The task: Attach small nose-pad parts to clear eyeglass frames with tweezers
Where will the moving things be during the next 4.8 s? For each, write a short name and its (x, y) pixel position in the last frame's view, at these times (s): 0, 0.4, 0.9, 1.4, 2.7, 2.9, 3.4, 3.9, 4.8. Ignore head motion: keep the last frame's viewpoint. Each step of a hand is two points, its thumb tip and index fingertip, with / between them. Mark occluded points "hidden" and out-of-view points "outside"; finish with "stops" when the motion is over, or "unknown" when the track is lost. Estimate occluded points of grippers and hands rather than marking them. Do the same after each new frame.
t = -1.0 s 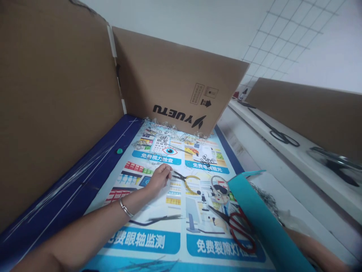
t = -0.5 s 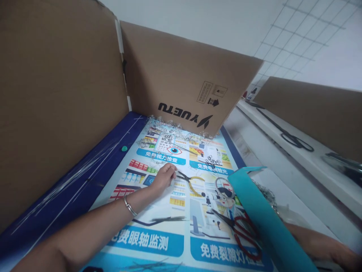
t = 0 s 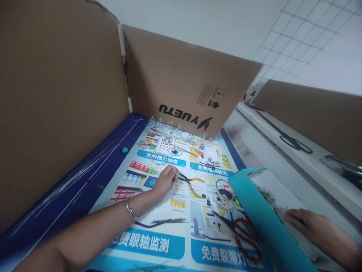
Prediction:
small clear plastic piece: hidden (200, 196) (192, 193) (192, 191) (191, 193) (192, 193) (189, 193) stops
left hand: (177, 169)/(178, 174) (174, 166)/(175, 170) stops

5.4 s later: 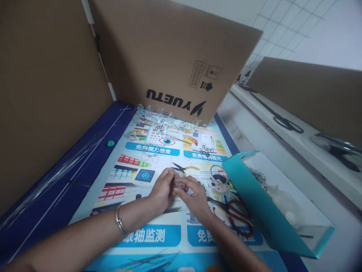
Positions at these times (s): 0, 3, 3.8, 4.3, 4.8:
thin silver wire: (173, 180) (181, 179) (178, 169) stops
left hand: (175, 170)/(175, 177) (187, 179)/(181, 180) (183, 169)/(180, 168) (182, 169)/(182, 168) (180, 171)/(177, 172)

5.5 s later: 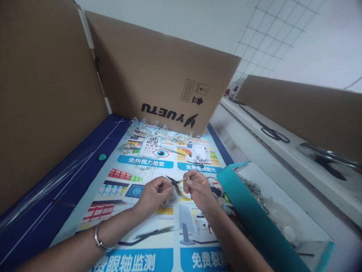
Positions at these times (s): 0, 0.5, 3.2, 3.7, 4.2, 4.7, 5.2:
thin silver wire: (171, 184) (171, 184) (172, 184) (172, 183) (172, 186) (175, 190) (174, 189)
left hand: (173, 188)/(170, 189) (172, 189)/(170, 189) (171, 186)/(174, 182) (172, 188)/(174, 183) (174, 188)/(174, 188) (177, 192)/(179, 192) (176, 191)/(177, 191)

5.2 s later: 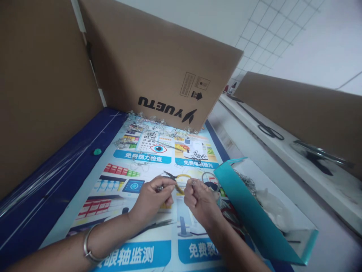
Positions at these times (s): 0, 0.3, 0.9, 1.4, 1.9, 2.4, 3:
thin silver wire: (173, 184) (171, 182) stops
small clear plastic piece: (191, 184) (187, 179) (181, 175) stops
left hand: (175, 186)/(175, 186) (173, 184)/(174, 183) (172, 180)/(171, 179) (171, 180)/(170, 180) (170, 181)/(170, 181) (170, 181)/(170, 182) (171, 183)/(171, 184)
right hand: (194, 180)/(190, 185) (191, 177)/(186, 180) (187, 174)/(181, 173) (187, 174)/(182, 172) (187, 174)/(181, 172) stops

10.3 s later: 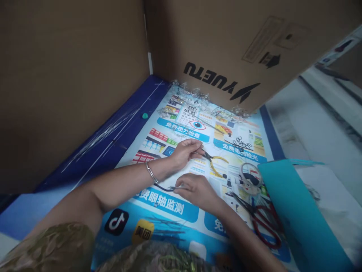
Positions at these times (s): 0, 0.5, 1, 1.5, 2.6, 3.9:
thin silver wire: (200, 146) (199, 145) (192, 133) outside hidden (202, 161)
left hand: (202, 145)/(202, 145) (200, 145)/(202, 144) (192, 134)/(195, 135) (28, 206)/(30, 200) unknown
right hand: (176, 191)/(178, 189) (121, 217)/(120, 217) (150, 194)/(150, 196) (151, 213)/(150, 216) (77, 230)/(80, 227) (219, 165)/(213, 160)

